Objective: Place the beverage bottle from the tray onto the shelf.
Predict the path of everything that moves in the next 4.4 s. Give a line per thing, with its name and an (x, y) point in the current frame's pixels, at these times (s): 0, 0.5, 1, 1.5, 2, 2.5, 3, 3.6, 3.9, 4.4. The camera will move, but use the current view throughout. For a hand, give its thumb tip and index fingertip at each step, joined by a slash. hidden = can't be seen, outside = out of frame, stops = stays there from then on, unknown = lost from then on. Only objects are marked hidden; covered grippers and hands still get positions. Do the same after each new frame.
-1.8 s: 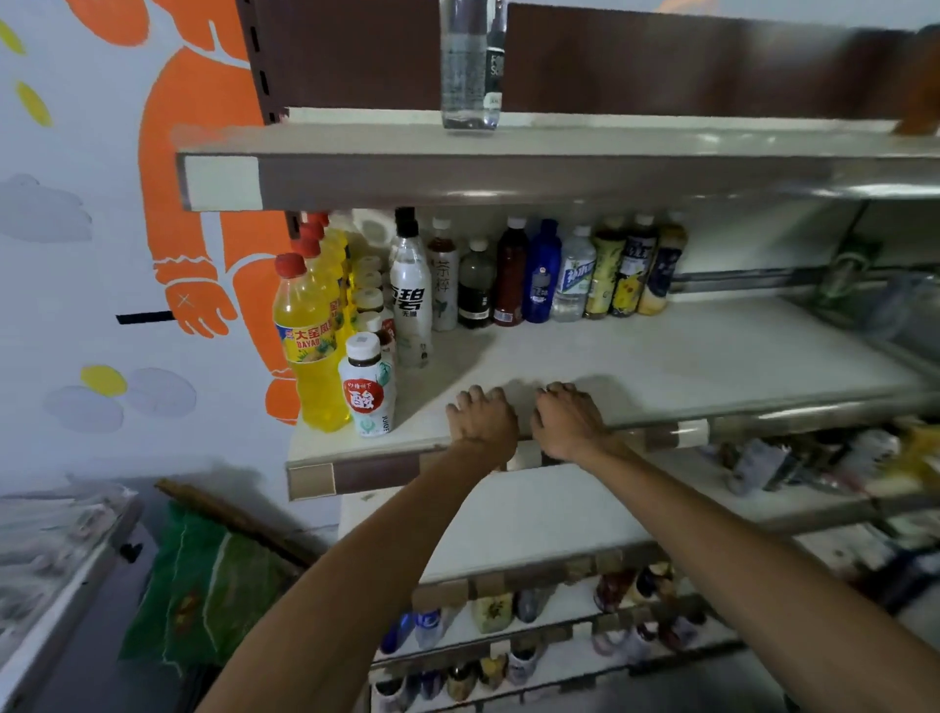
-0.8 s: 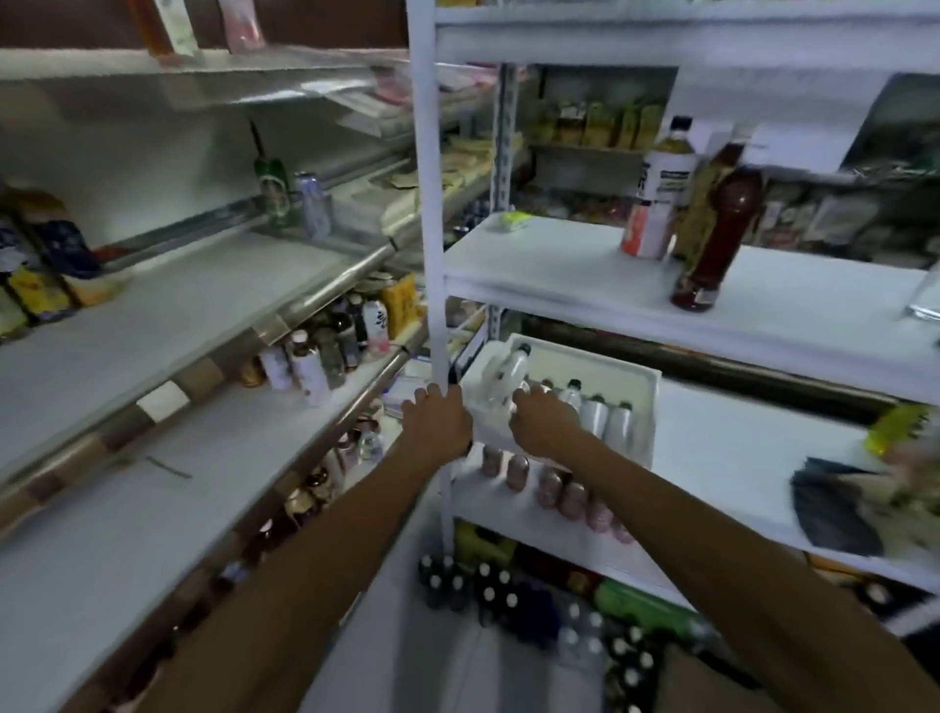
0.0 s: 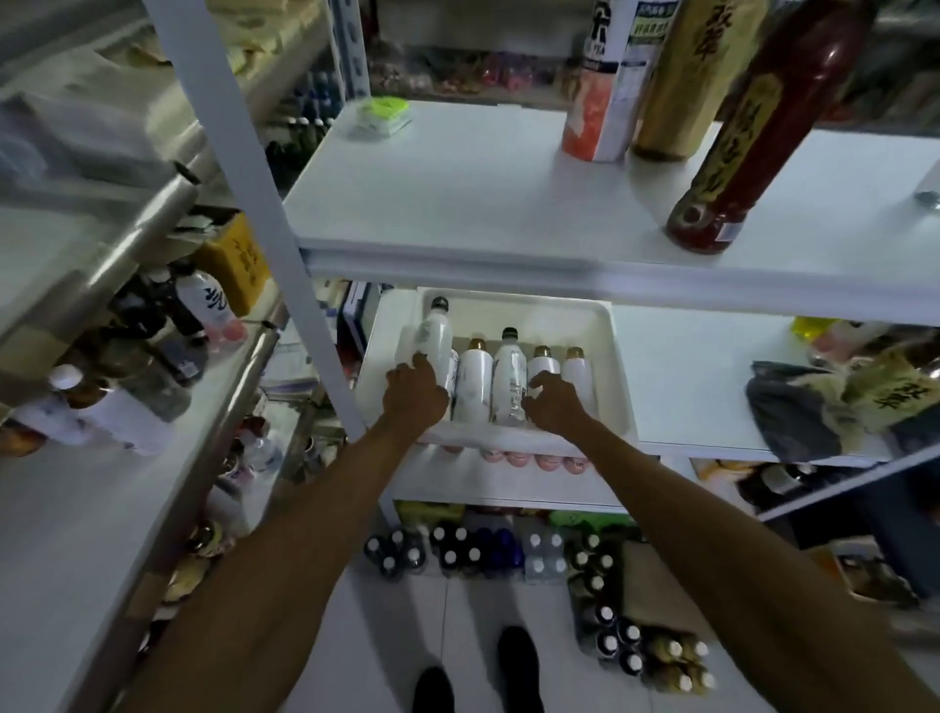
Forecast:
white Sprite bottle with black cap: (432, 344) (434, 339) (439, 353) (464, 368) (471, 443) (542, 562) outside hidden hidden hidden
white Sprite bottle with black cap: (508, 379) (505, 376) (505, 375) (528, 366) (551, 458) (664, 530) (512, 651) hidden hidden hidden
left hand: (438, 388)/(416, 358) (449, 379)/(427, 337) (467, 370)/(417, 337) (493, 372)/(483, 381) (514, 483)/(464, 439) (570, 588)/(512, 522) outside/(224, 689) unknown
right hand: (523, 399)/(533, 384) (495, 393)/(511, 383) (487, 405)/(509, 388) (514, 386)/(518, 380) (519, 509)/(535, 473) (630, 604)/(646, 524) outside/(479, 595) unknown

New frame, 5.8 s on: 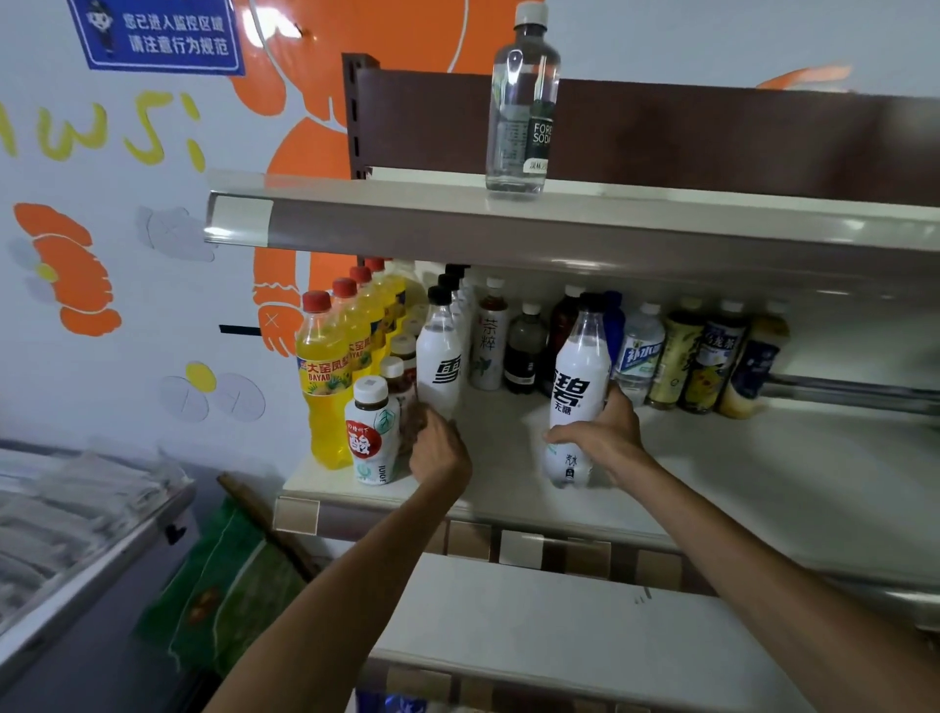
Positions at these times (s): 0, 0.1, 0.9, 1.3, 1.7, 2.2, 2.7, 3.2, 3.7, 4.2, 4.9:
white Sprite bottle with black cap: (439, 363) (433, 361) (322, 326) (322, 326) (322, 326) (322, 326) (322, 326) hidden hidden hidden hidden
white Sprite bottle with black cap: (577, 394) (566, 397) (424, 400) (426, 392) (423, 384) (423, 394) stops
left hand: (450, 422)/(433, 418) (447, 434)/(428, 417) (375, 466)/(380, 475) (390, 467)/(390, 471) (391, 465)/(390, 468) (389, 474)/(387, 482) (457, 588)/(464, 554) outside outside unknown
right hand: (543, 438)/(581, 397) (530, 441)/(572, 402) (393, 451)/(448, 405) (405, 463)/(447, 426) (400, 456)/(445, 423) (452, 495)/(483, 446) (519, 631)/(526, 575) outside unknown

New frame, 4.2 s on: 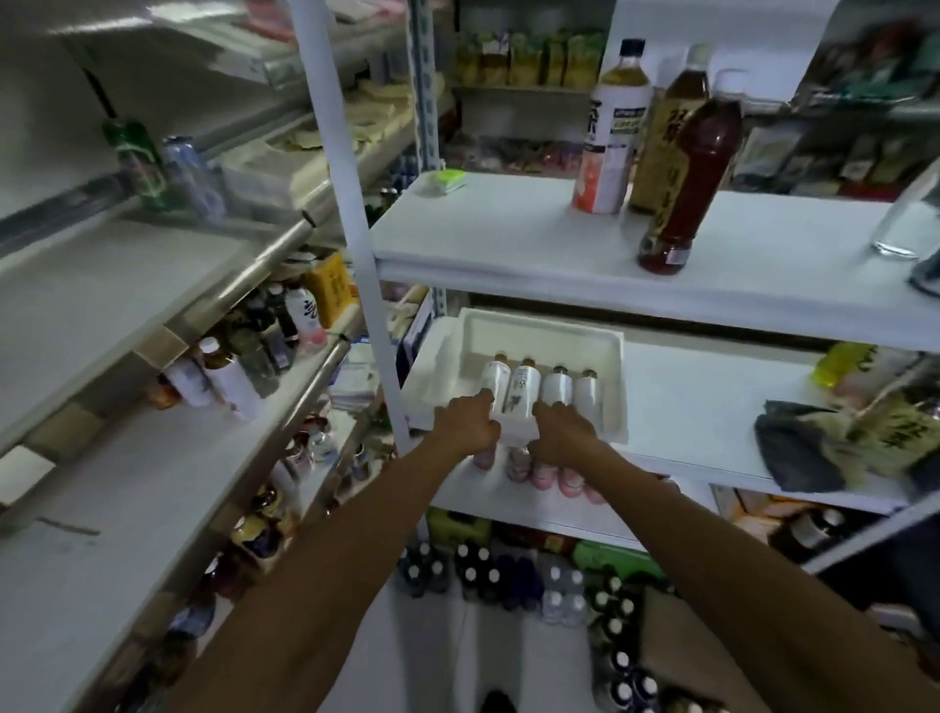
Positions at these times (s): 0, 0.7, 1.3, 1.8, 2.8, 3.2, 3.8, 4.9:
tea bottle with white label: (495, 384) (492, 377) (484, 377) (480, 362) (522, 416) (377, 316) outside outside
tea bottle with white label: (523, 390) (519, 383) (517, 379) (519, 373) (605, 422) (490, 310) (54, 293) outside
left hand: (494, 422)/(486, 404) (497, 393)/(478, 370) (504, 386)/(480, 381) (504, 375)/(492, 380) (555, 458)/(508, 392) (443, 353)/(371, 291) (31, 346)/outside outside
right hand: (528, 443)/(535, 416) (510, 395)/(532, 381) (504, 389)/(532, 378) (502, 382)/(529, 380) (559, 453)/(593, 409) (421, 348)/(489, 305) (25, 362)/(82, 298) outside

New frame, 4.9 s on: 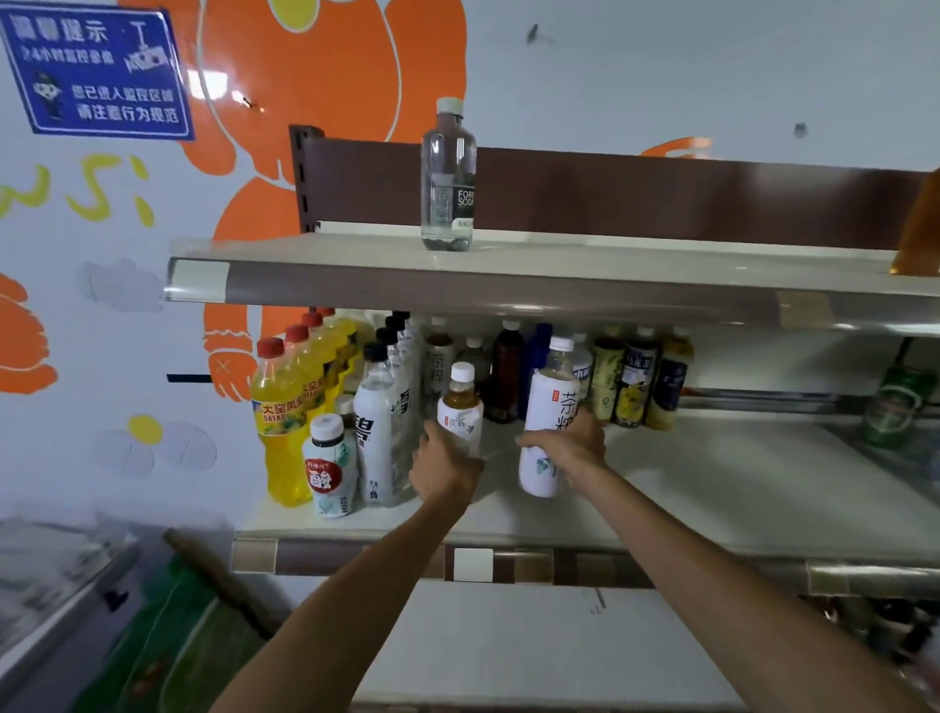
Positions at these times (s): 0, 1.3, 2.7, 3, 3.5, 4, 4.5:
tea bottle with white label: (460, 423) (453, 376) hidden hidden (435, 338) hidden hidden
tea bottle with white label: (548, 418) (538, 379) (437, 394) stops
left hand: (484, 464)/(443, 436) (441, 416)/(431, 414) (444, 500)/(439, 480) (444, 506)/(441, 479) (483, 517)/(476, 485) (720, 671)/(706, 612) outside
right hand: (516, 439)/(552, 422) (511, 404)/(534, 383) (441, 441)/(452, 426) (446, 463)/(468, 442) (514, 490)/(519, 475) (742, 666)/(735, 620) outside

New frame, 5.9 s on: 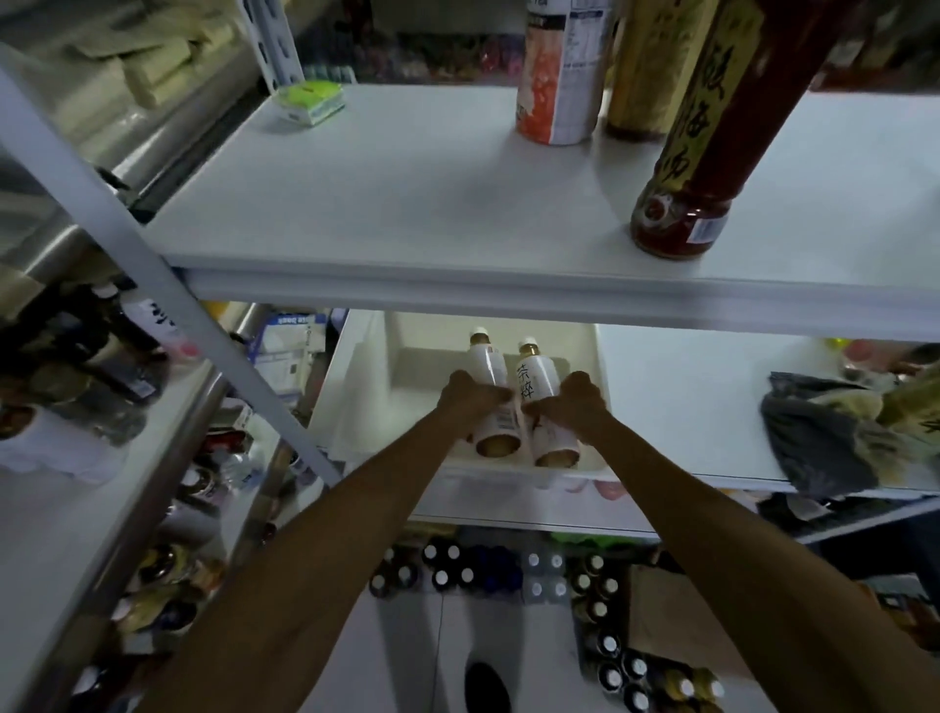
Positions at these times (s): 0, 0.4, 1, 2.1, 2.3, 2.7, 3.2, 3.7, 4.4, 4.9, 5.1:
tea bottle with white label: (491, 393) (464, 463) outside hidden hidden hidden hidden hidden hidden hidden hidden
tea bottle with white label: (543, 403) (563, 438) outside hidden hidden hidden hidden hidden hidden hidden hidden
left hand: (518, 393)/(485, 389) (505, 425)/(484, 439) (413, 582)/(292, 533) unknown
right hand: (520, 406)/(555, 388) (524, 429)/(562, 408) (479, 625)/(589, 480) unknown

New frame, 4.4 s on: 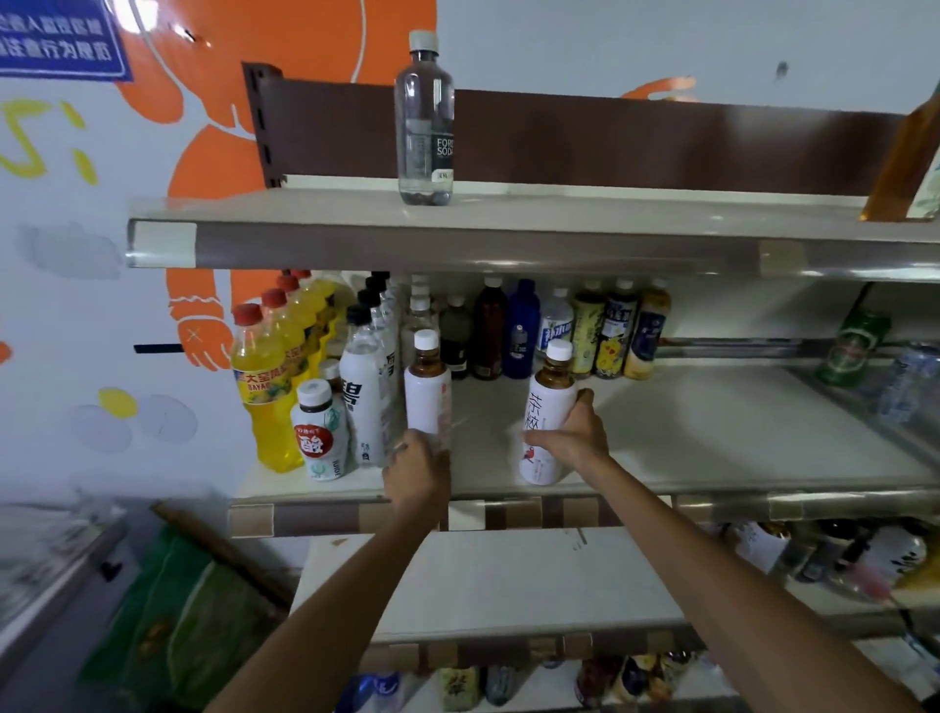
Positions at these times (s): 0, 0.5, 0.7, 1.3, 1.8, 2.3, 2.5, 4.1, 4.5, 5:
tea bottle with white label: (427, 400) (425, 371) (424, 368) (373, 362) (373, 362) (373, 362) (373, 362) hidden hidden hidden
tea bottle with white label: (548, 413) (547, 411) (546, 410) (521, 410) (433, 406) (417, 394) (418, 394) hidden hidden hidden
left hand: (445, 448)/(420, 444) (437, 427)/(419, 423) (434, 438)/(420, 422) (420, 498)/(392, 480) (401, 498)/(387, 474) (408, 498)/(395, 451) (406, 495)/(392, 452) outside outside outside
right hand: (522, 435)/(565, 403) (520, 435)/(563, 405) (520, 433)/(562, 404) (495, 450)/(536, 415) (409, 443)/(453, 410) (393, 434)/(435, 401) (394, 436)/(435, 404) outside outside outside

